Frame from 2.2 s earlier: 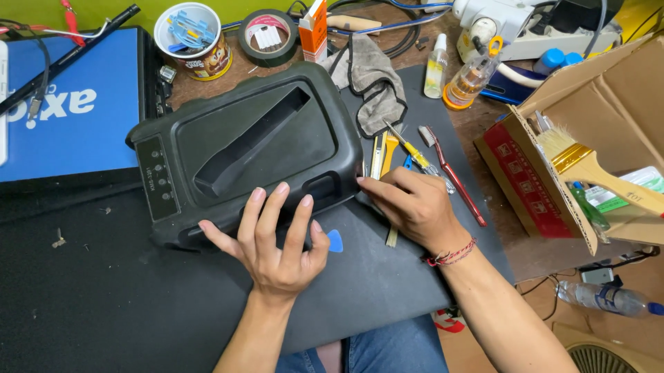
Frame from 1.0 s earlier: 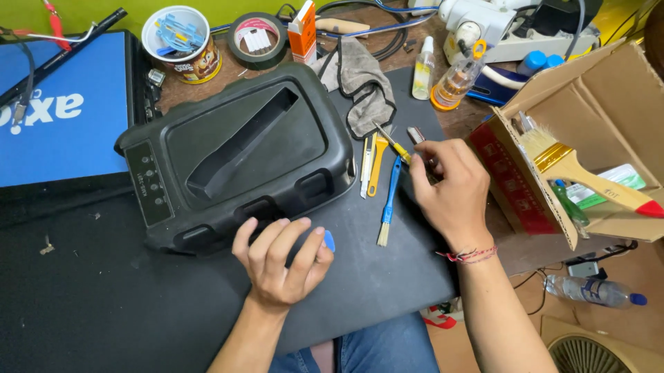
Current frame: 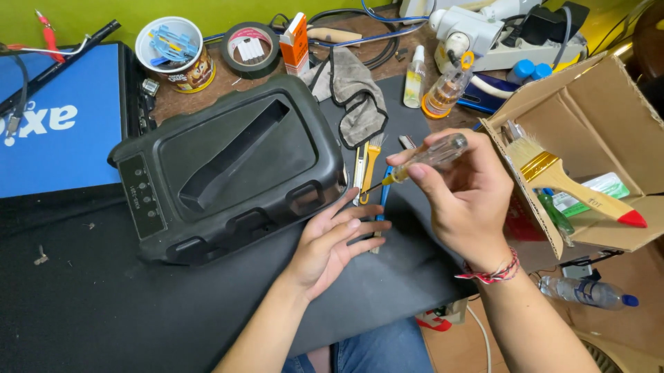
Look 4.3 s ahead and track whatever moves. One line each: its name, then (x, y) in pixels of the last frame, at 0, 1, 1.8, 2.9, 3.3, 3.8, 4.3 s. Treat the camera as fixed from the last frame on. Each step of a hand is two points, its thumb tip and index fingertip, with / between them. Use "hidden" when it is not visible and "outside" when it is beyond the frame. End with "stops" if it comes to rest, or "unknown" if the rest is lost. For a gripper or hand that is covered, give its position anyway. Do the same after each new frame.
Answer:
yellow screwdriver with clear handle: (409, 169) (378, 162) (370, 169) (364, 170) (356, 164) (371, 157) (411, 163)
left hand: (357, 222)/(361, 190) (358, 223)/(363, 191) (359, 223)/(364, 190) (358, 222)/(365, 187) (359, 226)/(364, 189) (357, 226)/(363, 192) (364, 224)/(372, 202)
right hand: (415, 163)/(430, 147) (366, 166)/(380, 146) (356, 176)/(377, 154) (364, 179)/(364, 121) (350, 174)/(352, 133) (373, 163)/(367, 111) (415, 163)/(439, 152)

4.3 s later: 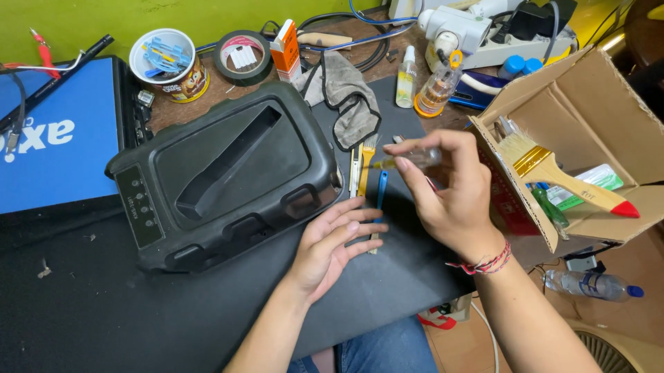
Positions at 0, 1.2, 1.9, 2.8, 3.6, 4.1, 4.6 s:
yellow screwdriver with clear handle: (397, 162) hidden hidden hidden (373, 168) stops
left hand: (356, 224)/(364, 201) (359, 227)/(366, 227) (332, 235)/(324, 243) (297, 197)/(277, 180) (295, 199)/(275, 183) (297, 202)/(276, 185) (287, 184)/(281, 193)
right hand: (401, 162)/(424, 150) (341, 190)/(336, 191) (363, 167)/(350, 159) (352, 173)/(345, 168) (338, 195)/(340, 188) (356, 178)/(365, 180) (344, 191)/(335, 186)

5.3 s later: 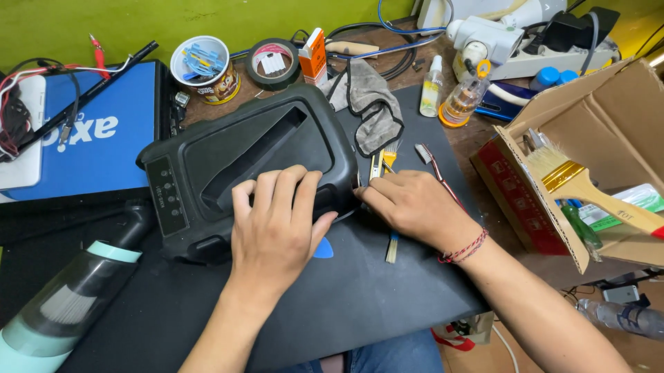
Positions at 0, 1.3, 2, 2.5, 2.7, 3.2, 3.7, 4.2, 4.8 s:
left hand: (330, 211)/(314, 178) (315, 203)/(304, 183) (319, 204)/(310, 183) (318, 207)/(309, 183) (318, 205)/(310, 185) (318, 203)/(309, 183) (316, 203)/(308, 184) (315, 206)/(305, 186) (328, 207)/(309, 184)
right hand: (366, 192)/(369, 195) (370, 198)/(360, 196) (358, 207)/(359, 199) (359, 209)/(358, 199) (368, 202)/(357, 196) (366, 203)/(359, 198) (370, 209)/(381, 212) (375, 193)/(382, 193) (373, 194)/(376, 201)

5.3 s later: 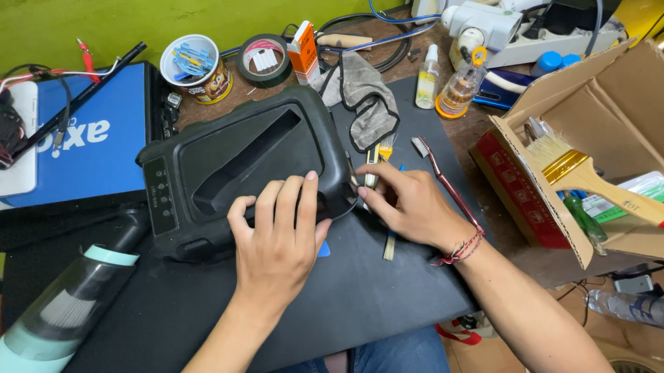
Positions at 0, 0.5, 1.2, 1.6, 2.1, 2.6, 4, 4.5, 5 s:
left hand: (326, 209)/(309, 176) (332, 218)/(313, 180) (310, 206)/(293, 183) (309, 206)/(295, 183) (312, 206)/(293, 182) (315, 207)/(291, 181) (317, 205)/(304, 182) (308, 204)/(298, 182) (306, 202)/(306, 181)
right hand: (361, 193)/(357, 176) (349, 194)/(351, 159) (380, 168)/(371, 160) (380, 177)/(360, 160) (365, 195)/(354, 158) (349, 207)/(350, 168) (355, 200)/(368, 181) (364, 196)/(374, 175) (347, 199)/(371, 181)

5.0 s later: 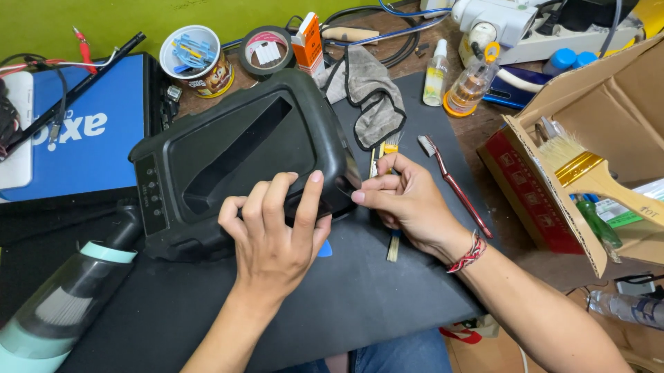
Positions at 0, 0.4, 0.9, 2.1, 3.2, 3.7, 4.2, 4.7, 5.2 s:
black portable speaker with strap: (244, 161) (245, 162) (245, 160) (247, 167) (248, 167) (247, 167) (243, 175) stops
left hand: (315, 197)/(317, 175) (317, 199)/(319, 178) (319, 200)/(319, 177) (322, 224)/(322, 192) (297, 208)/(327, 191) (308, 208)/(325, 190) (365, 277)/(354, 274) (363, 269)/(366, 258) (350, 259)/(356, 254)
right hand: (357, 195)/(382, 177) (362, 197)/(364, 196) (361, 199)/(368, 193) (363, 190)/(366, 201) (364, 189)/(369, 203) (376, 180)/(365, 183) (391, 169)/(387, 170) (358, 261)/(357, 256) (359, 261)/(358, 251)

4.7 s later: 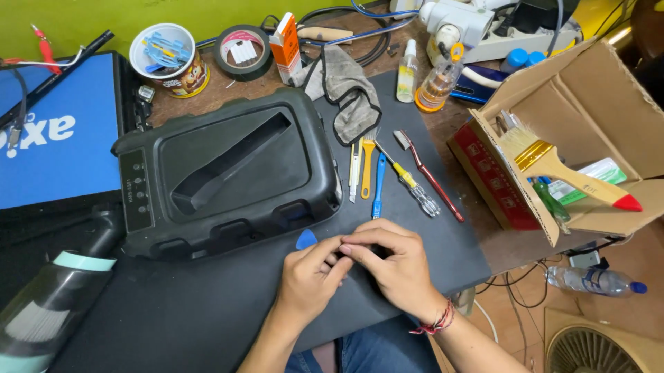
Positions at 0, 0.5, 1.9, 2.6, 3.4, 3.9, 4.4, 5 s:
yellow screwdriver with clear handle: (408, 179) (408, 179) (408, 179) (408, 179) (408, 179) (408, 179) (405, 169) (411, 224)
left hand: (348, 255)/(350, 245) (336, 246)/(341, 240) (133, 246)/(142, 242) (134, 244)/(143, 240) (135, 243)/(142, 242) (132, 248)/(139, 243) (244, 275)/(245, 262) (338, 228)/(346, 219)
right hand: (344, 247)/(343, 242) (345, 246)/(343, 238) (354, 209)/(342, 173) (352, 209)/(342, 173) (352, 210)/(340, 172) (346, 214)/(340, 169) (403, 189)/(399, 180) (423, 232)/(414, 216)

